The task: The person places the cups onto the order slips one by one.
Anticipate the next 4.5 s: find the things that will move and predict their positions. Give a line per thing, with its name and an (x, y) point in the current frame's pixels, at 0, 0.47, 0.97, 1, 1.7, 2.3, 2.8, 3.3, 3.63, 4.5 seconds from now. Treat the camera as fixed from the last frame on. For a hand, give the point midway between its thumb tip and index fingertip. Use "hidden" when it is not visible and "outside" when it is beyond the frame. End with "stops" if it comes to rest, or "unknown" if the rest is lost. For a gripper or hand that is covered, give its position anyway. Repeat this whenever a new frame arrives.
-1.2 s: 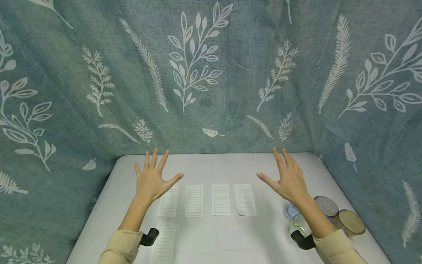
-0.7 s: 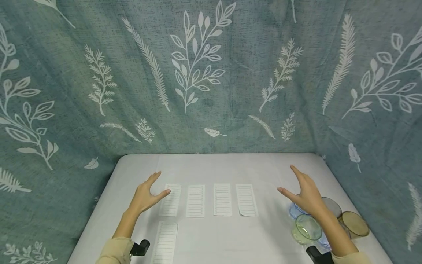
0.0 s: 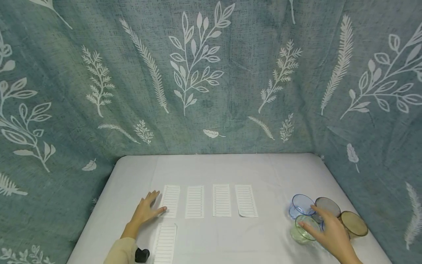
green glass cup: (305, 230) (305, 230) (305, 230) (305, 230) (305, 230) (306, 228) (303, 226) (286, 214) (269, 206) (241, 188)
right hand: (307, 212) (313, 229) (314, 235) (314, 235) (329, 237) (309, 228) (305, 221) (289, 211) (272, 202) (246, 185)

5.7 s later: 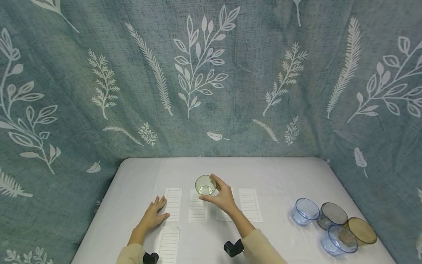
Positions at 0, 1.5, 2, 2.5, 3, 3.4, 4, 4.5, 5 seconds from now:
green glass cup: (206, 186) (173, 197) (171, 198) stops
left hand: (174, 204) (174, 204) (175, 204) (174, 204) (174, 204) (174, 205) (172, 205) (168, 201) (167, 213)
right hand: (211, 183) (179, 192) (177, 193) (176, 195) (176, 195) (186, 194) (236, 200) (277, 209) (298, 213)

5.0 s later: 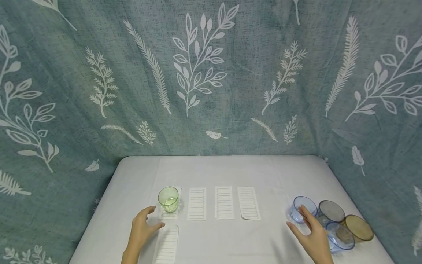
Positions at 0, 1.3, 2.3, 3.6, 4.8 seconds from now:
left hand: (166, 212) (198, 213) stops
right hand: (296, 211) (311, 218) (312, 220) (329, 232) (340, 234)

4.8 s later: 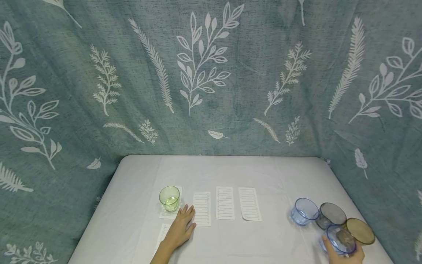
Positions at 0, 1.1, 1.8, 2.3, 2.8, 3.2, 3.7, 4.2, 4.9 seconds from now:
blue glass cup: (340, 241) (306, 229) (262, 205) (246, 190) (234, 186) (225, 185) (213, 186) (205, 190) (199, 195)
right hand: (342, 237) (312, 225) (267, 200) (251, 186) (239, 181) (230, 180) (220, 181) (211, 186) (205, 191)

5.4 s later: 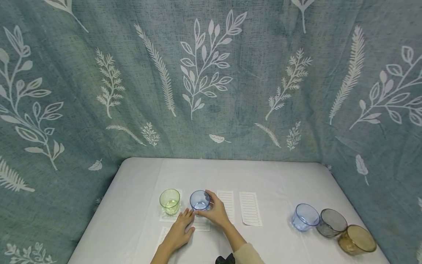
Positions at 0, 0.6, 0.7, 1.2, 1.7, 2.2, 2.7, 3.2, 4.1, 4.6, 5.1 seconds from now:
left hand: (199, 217) (200, 217) (200, 217) (199, 217) (199, 217) (197, 216) (216, 223) (225, 219) stops
right hand: (206, 198) (206, 199) (207, 199) (218, 204) (254, 220) (291, 227) (316, 228) (318, 229) (327, 230) (316, 226) (314, 222)

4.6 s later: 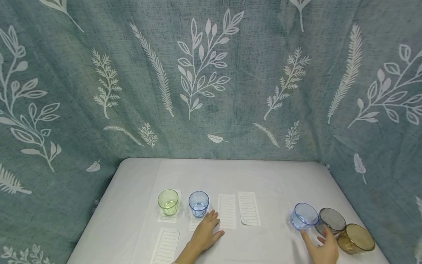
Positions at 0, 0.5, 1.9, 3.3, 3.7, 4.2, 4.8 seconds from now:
blue glass cup: (304, 216) (304, 216) (304, 216) (295, 212) (282, 204) (264, 197) (247, 196)
right hand: (316, 225) (313, 221) (311, 220) (299, 209) (286, 200) (270, 194) (253, 193)

